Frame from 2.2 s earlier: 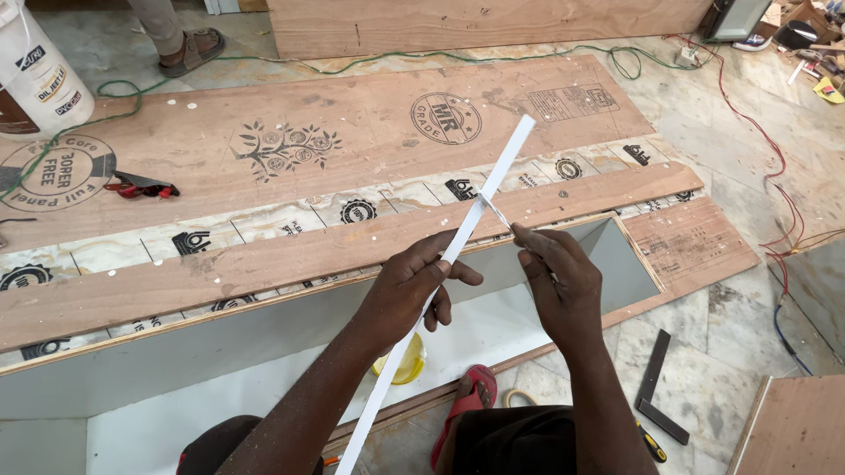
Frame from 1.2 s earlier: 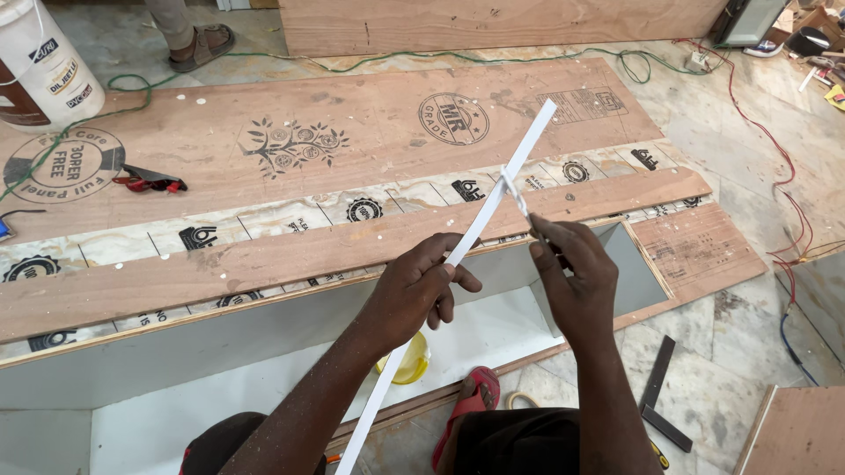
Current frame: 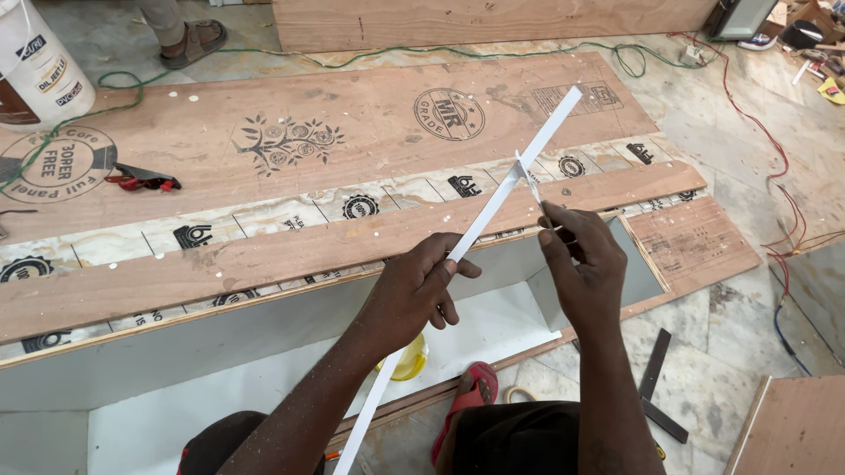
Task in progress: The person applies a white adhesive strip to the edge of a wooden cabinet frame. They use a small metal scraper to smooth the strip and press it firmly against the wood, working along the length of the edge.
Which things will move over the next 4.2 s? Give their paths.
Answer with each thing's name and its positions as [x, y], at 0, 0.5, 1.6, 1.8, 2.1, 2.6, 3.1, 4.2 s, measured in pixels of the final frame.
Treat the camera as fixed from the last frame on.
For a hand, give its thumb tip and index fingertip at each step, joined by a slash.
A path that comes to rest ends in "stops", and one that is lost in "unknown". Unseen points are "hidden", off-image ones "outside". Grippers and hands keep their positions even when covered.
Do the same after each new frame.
white edge banding strip: [445, 272] [444, 273] [446, 265] [443, 267] [441, 262] [444, 266] [447, 264] [448, 255]
flat metal scraper: [540, 205] [512, 220] [511, 224] [503, 230] [523, 246] [502, 234] stops
right hand: [544, 232]/[549, 207] [513, 250]/[520, 223] [514, 253]/[520, 228] [499, 258]/[513, 233] [531, 269]/[535, 249] [513, 257]/[514, 237] [508, 256]/[521, 234] [497, 257]/[513, 234]

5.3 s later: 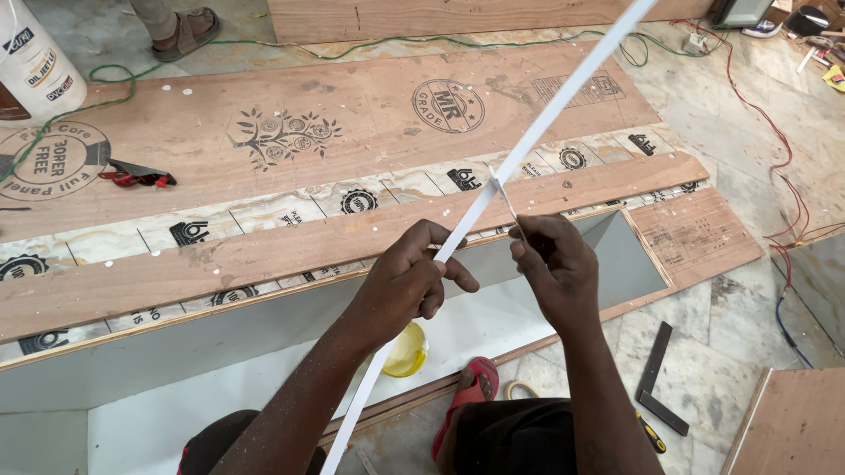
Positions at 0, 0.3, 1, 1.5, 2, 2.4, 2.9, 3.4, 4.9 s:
flat metal scraper: [515, 219] [508, 227] [507, 227] [500, 235] [512, 222] [504, 226] [505, 248] [497, 233] [517, 242]
left hand: [439, 265]/[460, 248] [448, 254]/[465, 240] [449, 254]/[468, 228] [437, 269]/[467, 248] [445, 259]/[464, 227] [437, 269]/[456, 257] [435, 251]/[456, 235] [441, 266]/[466, 240] [426, 236]/[428, 240]
right hand: [512, 246]/[519, 224] [505, 253]/[518, 230] [515, 250]/[519, 230] [505, 262]/[515, 241] [518, 244]/[523, 223] [505, 249]/[515, 230] [514, 268]/[520, 249] [505, 255]/[510, 236] [478, 240]/[480, 247]

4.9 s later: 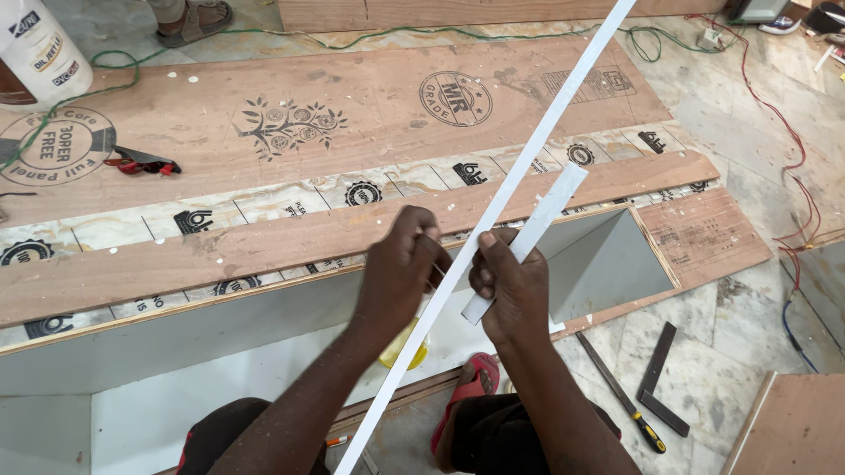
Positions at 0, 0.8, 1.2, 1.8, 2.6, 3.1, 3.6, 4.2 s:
white edge banding strip: [470, 248] [450, 246] [451, 248] [451, 248] [455, 245] [431, 231] [442, 235] [452, 239]
flat metal scraper: [527, 239] [513, 227] [516, 227] [514, 228] [494, 198] [534, 218] [532, 208] [495, 233]
left hand: [435, 230]/[436, 235] [453, 261]/[444, 273] [439, 260]/[440, 271] [441, 265]/[442, 264] [442, 256]/[464, 232] [423, 238]/[439, 214] [433, 247]/[450, 229] [441, 248]/[461, 236]
right hand: [488, 236]/[489, 244] [469, 229]/[469, 236] [471, 229]/[472, 238] [471, 231]/[473, 239] [499, 215]/[481, 222] [530, 237]/[531, 236] [533, 235]/[537, 218] [506, 236]/[495, 240]

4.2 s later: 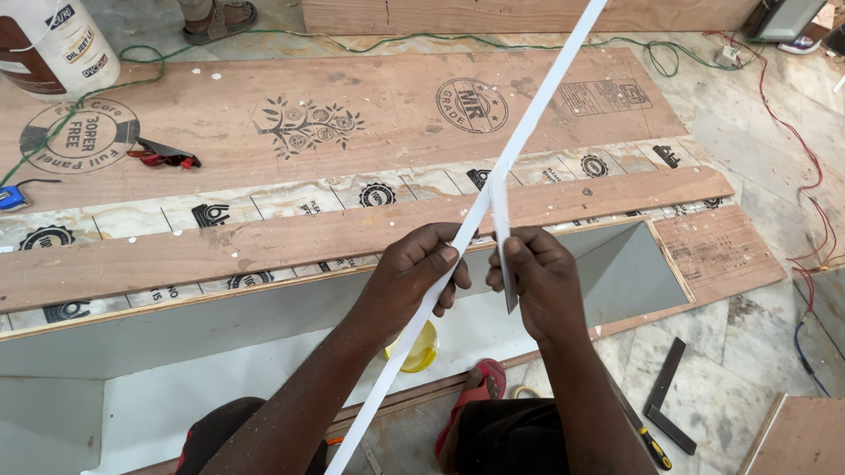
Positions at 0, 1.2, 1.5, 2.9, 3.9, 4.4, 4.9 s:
flat metal scraper: [503, 237] [512, 219] [512, 222] [522, 218] [513, 202] [554, 213] [518, 224]
right hand: [514, 240]/[503, 245] [523, 251]/[521, 224] [517, 249]/[520, 222] [514, 239]/[523, 232] [511, 234]/[521, 207] [549, 235]/[557, 209] [517, 246]/[524, 220]

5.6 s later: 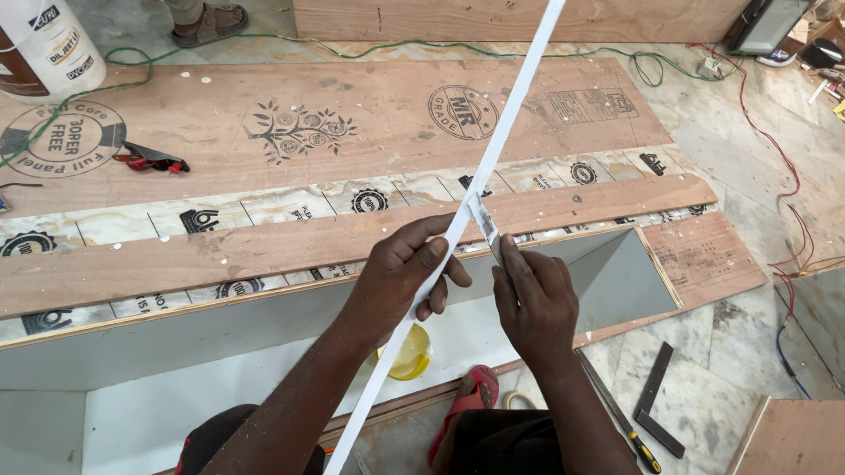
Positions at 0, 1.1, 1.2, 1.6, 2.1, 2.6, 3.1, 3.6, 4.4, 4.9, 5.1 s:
white edge banding strip: [453, 236] [481, 229] [480, 227] [480, 225] [470, 220] [498, 218] [499, 213] [491, 209] [505, 212] [499, 217] [506, 215]
flat metal scraper: [492, 237] [520, 212] [520, 213] [506, 211] [569, 209] [550, 182] [532, 196] [576, 193] [546, 191] [590, 183] [585, 161]
left hand: [441, 242]/[461, 224] [453, 260]/[471, 234] [452, 257]/[470, 230] [452, 258]/[479, 234] [444, 251]/[469, 218] [460, 257]/[489, 220] [465, 254]/[491, 225] [464, 239]/[485, 211] [478, 240]/[499, 210] [467, 247]/[495, 214] [468, 250]/[500, 215]
right hand: [497, 268]/[507, 237] [523, 243]/[528, 213] [522, 246]/[529, 215] [495, 242]/[519, 212] [565, 228]/[579, 205] [554, 216]/[561, 183] [515, 232]/[540, 195] [576, 218]/[585, 192] [538, 223]/[555, 194] [592, 216]/[602, 191] [589, 195]/[598, 164]

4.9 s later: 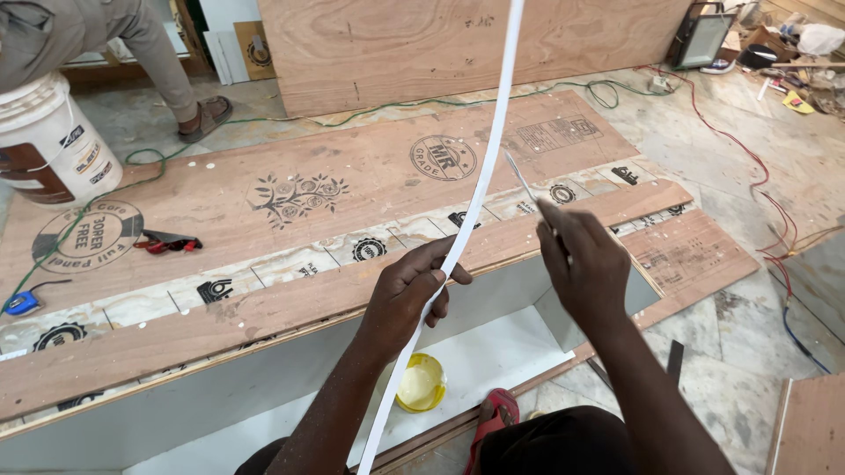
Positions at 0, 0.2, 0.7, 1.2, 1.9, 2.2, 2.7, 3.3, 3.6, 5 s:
white edge banding strip: [461, 243] [466, 241] [463, 243] [448, 245] [452, 248] [447, 250] [451, 253] [449, 255] [438, 250] [460, 258]
flat metal scraper: [533, 199] [522, 182] [497, 217] [528, 220] [492, 228] [482, 243] [501, 216] [481, 243] [522, 250] [503, 251]
left hand: [437, 275]/[458, 241] [439, 277]/[462, 241] [440, 274]/[462, 247] [433, 263]/[450, 242] [434, 269]/[454, 243] [432, 270]/[453, 245] [437, 267]/[454, 248] [426, 283]/[455, 251] [425, 258]/[444, 239] [444, 276]/[463, 247]
right hand: [543, 227]/[544, 204] [534, 209]/[532, 182] [503, 246]/[506, 221] [541, 250]/[541, 226] [505, 255]/[501, 226] [488, 281]/[493, 245] [517, 252]/[513, 217] [490, 282]/[493, 244] [520, 284]/[528, 255] [517, 286]/[516, 250]

